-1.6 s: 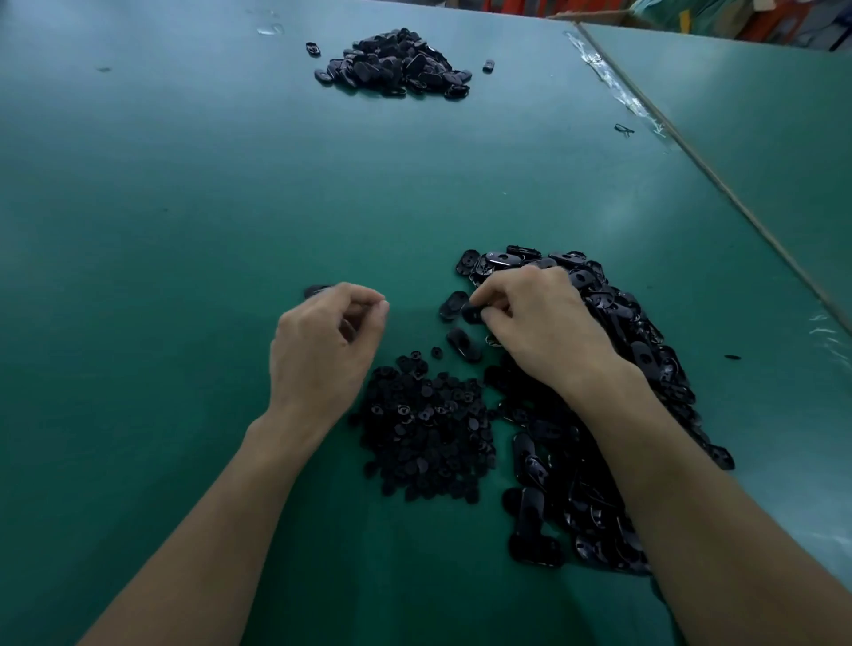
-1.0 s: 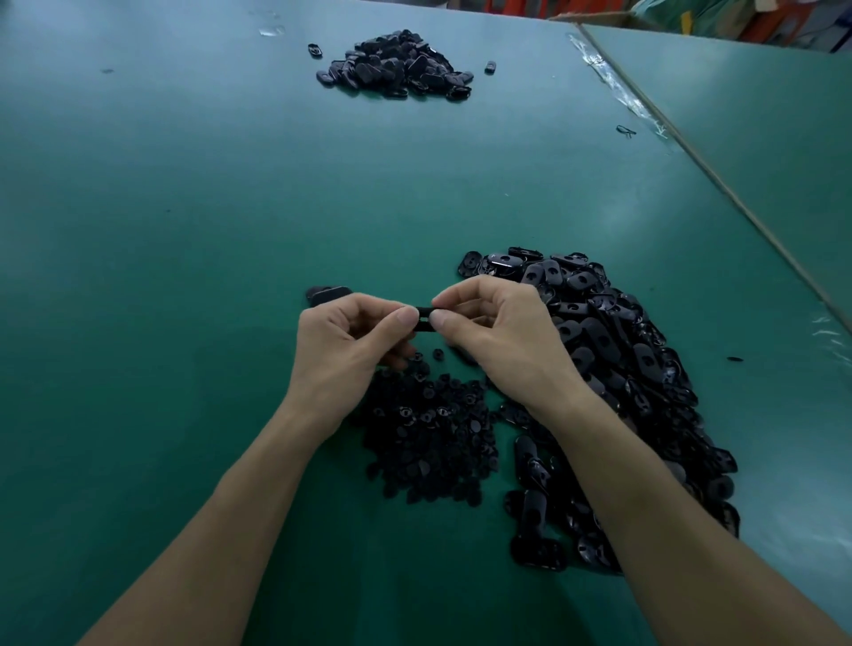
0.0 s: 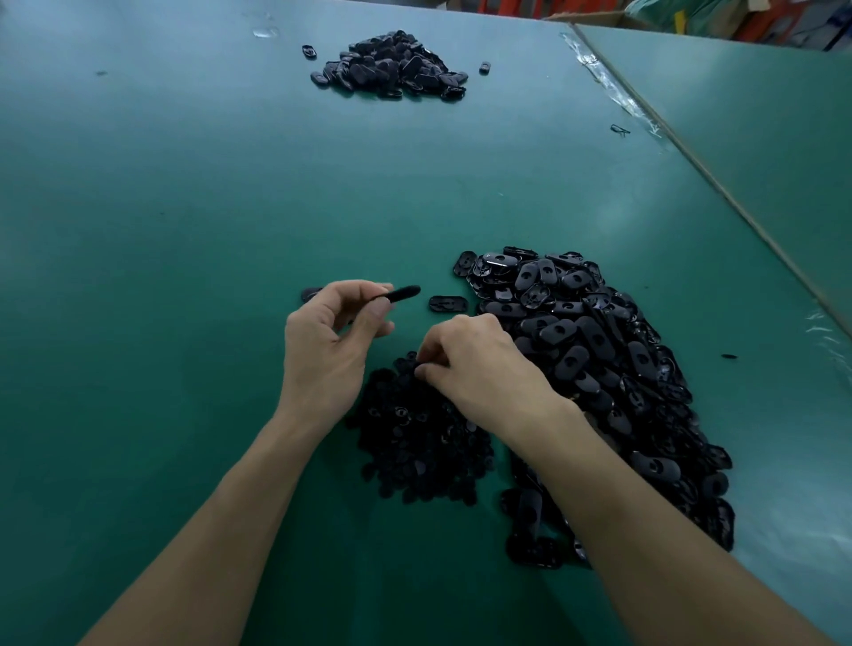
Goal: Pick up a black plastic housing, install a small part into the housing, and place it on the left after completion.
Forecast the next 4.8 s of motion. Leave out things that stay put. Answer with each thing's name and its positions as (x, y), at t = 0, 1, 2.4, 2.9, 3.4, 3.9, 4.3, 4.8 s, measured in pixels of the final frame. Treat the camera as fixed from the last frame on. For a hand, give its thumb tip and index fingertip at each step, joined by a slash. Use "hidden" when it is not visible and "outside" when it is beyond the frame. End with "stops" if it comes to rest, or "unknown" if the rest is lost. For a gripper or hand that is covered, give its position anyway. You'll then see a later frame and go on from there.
black oval plastic housing: (398, 294) (390, 306) (401, 315) (411, 314) (410, 314) stops
small black plastic insert: (418, 366) (424, 340) (410, 317) (414, 311) (414, 312) hidden hidden hidden
left hand: (381, 303)/(385, 298) (374, 301)/(378, 291) (390, 310)/(393, 299) (404, 315)/(405, 304) (401, 316)/(399, 305) (409, 319)/(404, 307) stops
right hand: (415, 363)/(420, 358) (433, 333)/(413, 334) (413, 322)/(411, 320) (421, 306)/(412, 289) (427, 306)/(415, 295) (416, 313)/(409, 305) (423, 315)/(414, 311) (425, 313)/(409, 306)

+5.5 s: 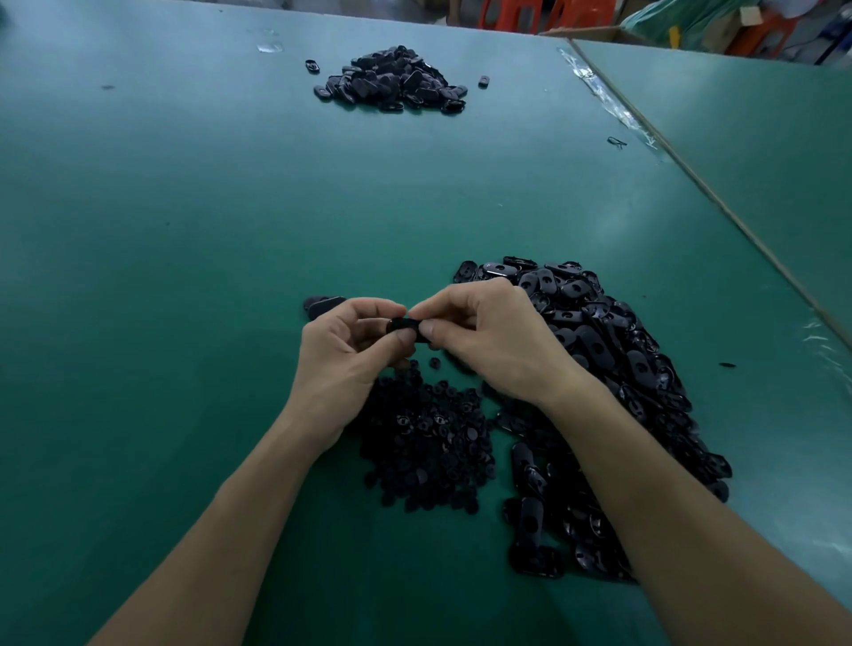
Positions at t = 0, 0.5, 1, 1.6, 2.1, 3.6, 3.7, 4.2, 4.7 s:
black oval plastic housing: (407, 328) (409, 332) (406, 333) (344, 319) stops
black oval plastic housing: hidden hidden hidden (456, 347) (453, 343) (409, 324) (405, 326) (385, 304) (379, 300)
left hand: (410, 336)/(402, 316) (416, 340)/(409, 319) (415, 337)/(401, 322) (343, 305)/(333, 295) (331, 294)/(308, 302) (404, 329)/(404, 307) (406, 331)/(402, 307) (378, 310)/(383, 287) (368, 304)/(375, 286)
right hand: (424, 325)/(409, 312) (425, 335)/(416, 321) (426, 331)/(414, 319) (461, 320)/(466, 319) (445, 333)/(450, 320) (423, 316)/(420, 318) (420, 318)/(417, 319) (411, 355)/(411, 350) (414, 378)/(408, 378)

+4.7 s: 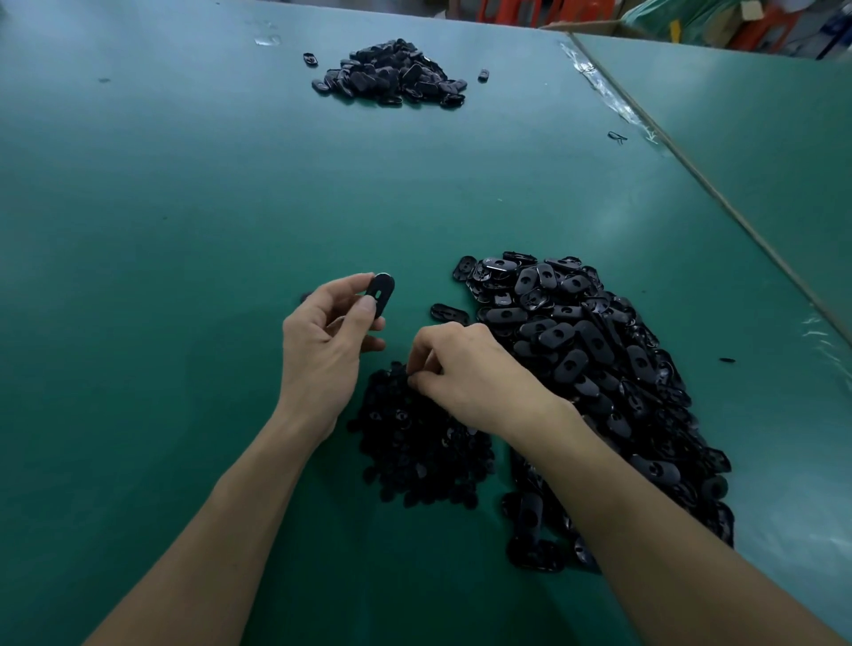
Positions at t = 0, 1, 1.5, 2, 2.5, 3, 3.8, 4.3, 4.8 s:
black oval plastic housing: (378, 294) (398, 322) (401, 317) (396, 322) (403, 320) (409, 330) (332, 313) (330, 309) hidden
black oval plastic housing: (449, 313) hidden hidden hidden hidden hidden (445, 317) (441, 312) (408, 312)
small black plastic insert: (411, 377) (402, 320) (409, 317) (402, 322) hidden hidden hidden hidden hidden
left hand: (367, 299)/(375, 280) (409, 326)/(411, 310) (405, 322)/(405, 307) (399, 330)/(400, 317) (403, 327)/(397, 308) (417, 339)/(410, 323) (338, 303)/(334, 291) (347, 295)/(340, 304) (387, 304)/(395, 302)
right hand: (413, 373)/(408, 373) (409, 316)/(396, 304) (421, 318)/(413, 316) (415, 326)/(403, 318) (415, 324)/(406, 307) (425, 330)/(418, 325) (448, 336)/(453, 308) (468, 307)/(459, 313) (409, 318)/(407, 314)

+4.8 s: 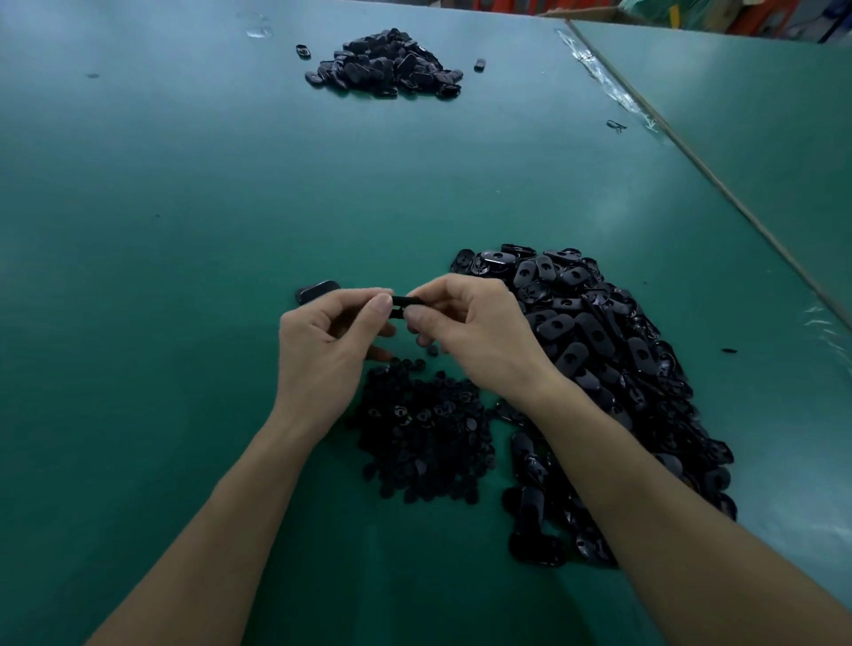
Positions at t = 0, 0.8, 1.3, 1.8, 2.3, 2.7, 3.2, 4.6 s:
black oval plastic housing: (405, 306) (375, 287) (385, 297) (385, 299) (386, 300) (388, 303) (402, 309) (407, 317)
small black plastic insert: hidden hidden (408, 373) (409, 337) (417, 324) (416, 328) (410, 321) hidden
left hand: (383, 298)/(392, 297) (369, 294)/(377, 274) (374, 298)/(369, 286) (371, 304)/(376, 287) (372, 305)/(375, 291) (375, 306)/(378, 293) (391, 314)/(393, 299) (404, 329)/(407, 306)
right hand: (406, 312)/(404, 308) (417, 344)/(411, 335) (412, 371)/(402, 366) (412, 326)/(412, 343) (420, 329)/(407, 316) (422, 327)/(415, 330) (416, 324)/(415, 323) (423, 312)/(430, 311)

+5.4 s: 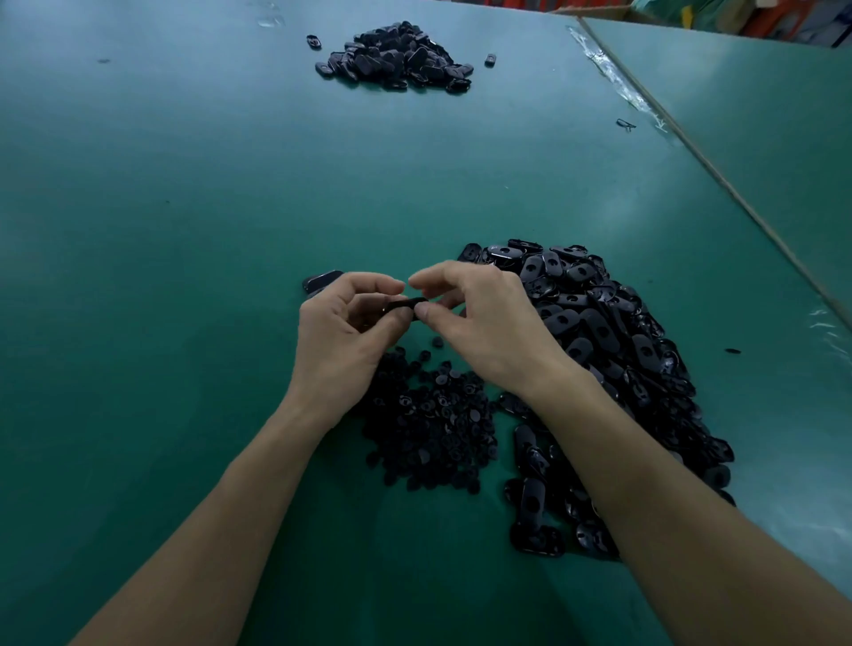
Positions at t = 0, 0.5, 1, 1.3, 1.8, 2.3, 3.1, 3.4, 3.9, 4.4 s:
black oval plastic housing: (405, 306) (413, 313) (410, 317) (365, 284) (329, 295) (319, 286) hidden hidden hidden hidden
black oval plastic housing: (470, 253) (470, 253) (470, 253) (470, 253) (454, 268) (450, 268) (406, 298) (403, 294) (396, 292) (394, 295)
left hand: (405, 313)/(400, 292) (414, 321)/(404, 297) (415, 318)/(405, 299) (366, 285)/(357, 273) (344, 290)/(331, 280) (333, 278)/(331, 267) (407, 292)/(390, 266) (401, 300)/(396, 272) (385, 292)/(384, 269) (391, 297)/(394, 277)
right hand: (418, 304)/(407, 285) (428, 313)/(419, 307) (425, 314)/(416, 306) (462, 296)/(454, 268) (474, 270)/(452, 260) (464, 258)/(447, 244) (420, 313)/(426, 308) (425, 324)/(416, 319) (415, 366)/(428, 364) (422, 354)/(426, 359)

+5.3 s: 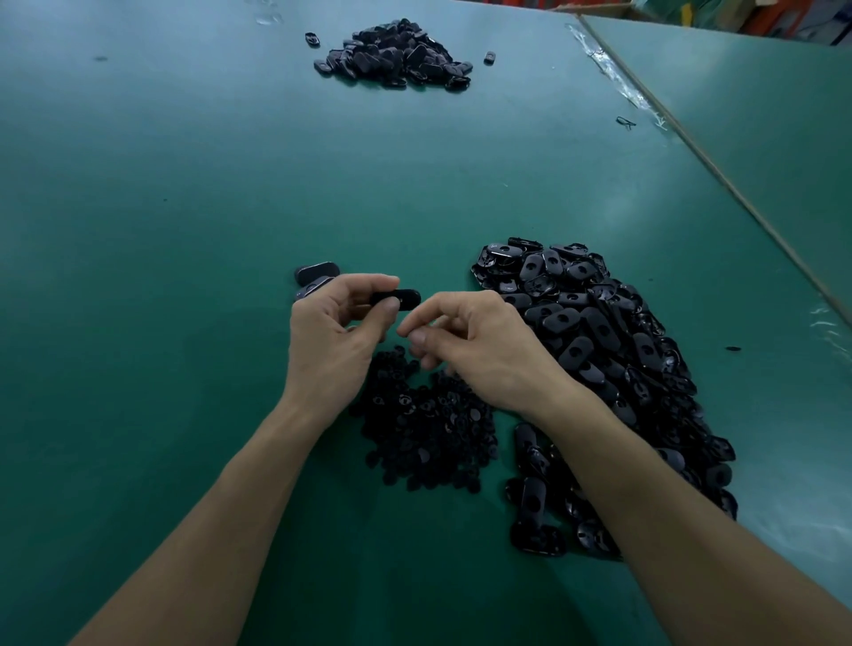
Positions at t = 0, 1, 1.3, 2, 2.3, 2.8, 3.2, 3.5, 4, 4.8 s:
black oval plastic housing: (397, 300) (403, 304) (399, 305) (407, 309) (406, 309) (406, 312) (413, 313) (417, 312) (416, 316) (336, 273)
small black plastic insert: (407, 336) (413, 332) (411, 306) (417, 306) (416, 307) hidden hidden hidden hidden hidden
left hand: (395, 302)/(397, 282) (401, 309)/(404, 287) (411, 312)/(404, 284) (414, 316)/(414, 298) (411, 317)/(415, 297) (416, 321)/(413, 303) (416, 321)/(415, 306) (412, 320)/(412, 297) (419, 329)/(414, 304) (334, 273)/(326, 252)
right hand: (410, 330)/(399, 336) (417, 335)/(409, 329) (421, 308)/(412, 297) (427, 308)/(418, 304) (427, 309)/(419, 309) (422, 309)/(414, 305) (428, 311)/(414, 288) (428, 318)/(422, 304) (431, 316)/(423, 311) (468, 296)/(475, 258)

